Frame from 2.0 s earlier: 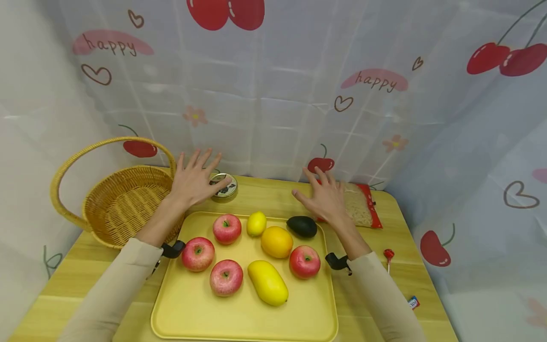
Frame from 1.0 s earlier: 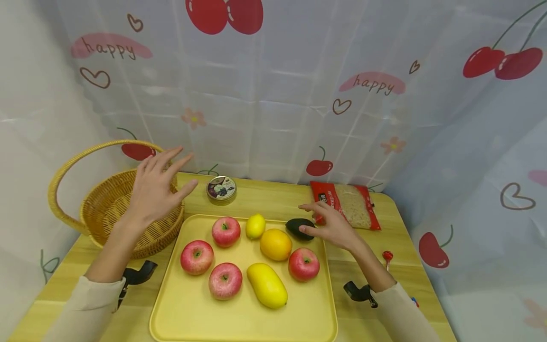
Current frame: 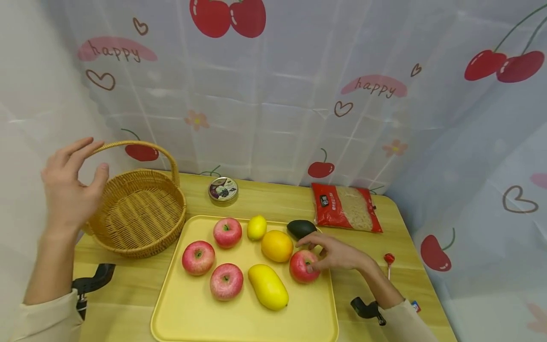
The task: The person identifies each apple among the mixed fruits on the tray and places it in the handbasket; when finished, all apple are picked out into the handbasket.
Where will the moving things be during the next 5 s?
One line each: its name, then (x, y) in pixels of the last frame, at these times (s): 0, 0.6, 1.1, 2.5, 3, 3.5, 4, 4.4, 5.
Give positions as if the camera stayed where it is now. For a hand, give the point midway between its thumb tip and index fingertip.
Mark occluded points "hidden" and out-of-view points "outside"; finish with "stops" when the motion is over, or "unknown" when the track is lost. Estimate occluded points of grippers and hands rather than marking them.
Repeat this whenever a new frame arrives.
red apple: (304, 266) (304, 266) (304, 265) (304, 263) (304, 260) (301, 255) (295, 251) (289, 249) (278, 246)
left hand: (105, 153) (87, 159) stops
right hand: (305, 257) (304, 265) (303, 267) (301, 265) (301, 261) (298, 256) (292, 253) (286, 251) (274, 249)

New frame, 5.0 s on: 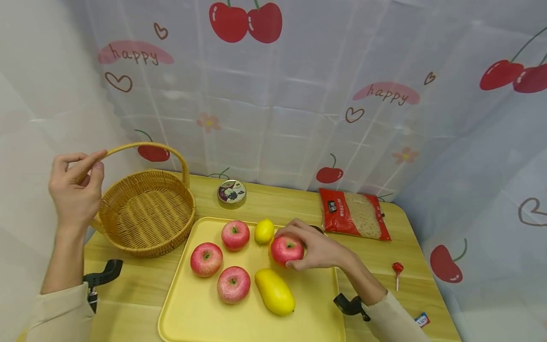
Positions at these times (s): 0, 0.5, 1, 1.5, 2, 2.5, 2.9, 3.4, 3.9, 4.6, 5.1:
red apple: (287, 250) (276, 248) (266, 244) (256, 242) (247, 242) (236, 241) (231, 239) (222, 238) (216, 235) (206, 231) (195, 226)
right hand: (283, 253) (272, 252) (261, 246) (251, 243) (241, 244) (231, 244) (225, 242) (217, 240) (210, 237) (200, 234) (189, 227)

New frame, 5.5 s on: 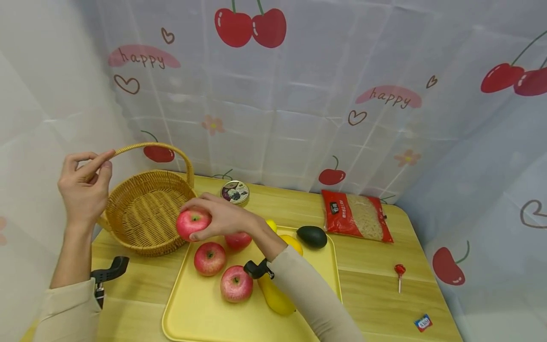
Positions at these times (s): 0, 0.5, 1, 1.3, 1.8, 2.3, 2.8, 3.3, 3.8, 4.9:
red apple: (194, 224) (186, 222) (184, 219) (182, 217) (177, 213) (176, 215) (170, 211) (167, 211) (165, 209) (166, 215)
right hand: (187, 226) (180, 223) (178, 218) (177, 216) (173, 213) (170, 213) (166, 209) (162, 208) (161, 206) (162, 215)

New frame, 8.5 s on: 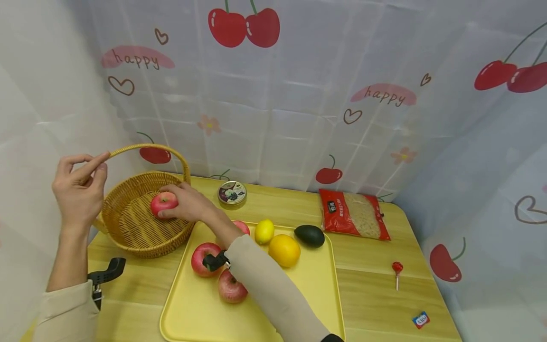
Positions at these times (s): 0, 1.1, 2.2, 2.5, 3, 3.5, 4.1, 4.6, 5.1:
right hand: (161, 202) (190, 216) (228, 271) (230, 281) (231, 288) stops

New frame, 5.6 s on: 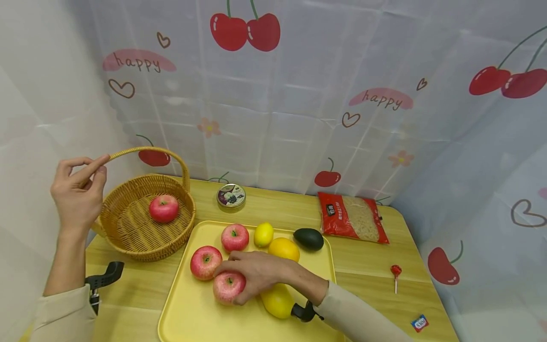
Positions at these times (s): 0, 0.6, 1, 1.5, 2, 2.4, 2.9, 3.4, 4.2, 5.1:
pink speckled apple: (229, 287) (227, 285) (226, 283) (225, 282) (224, 280) (221, 280) (217, 278) (210, 276) (202, 275) (195, 269)
right hand: (226, 290) (224, 290) (223, 287) (220, 285) (220, 284) (217, 285) (213, 282) (206, 279) (197, 279) (189, 273)

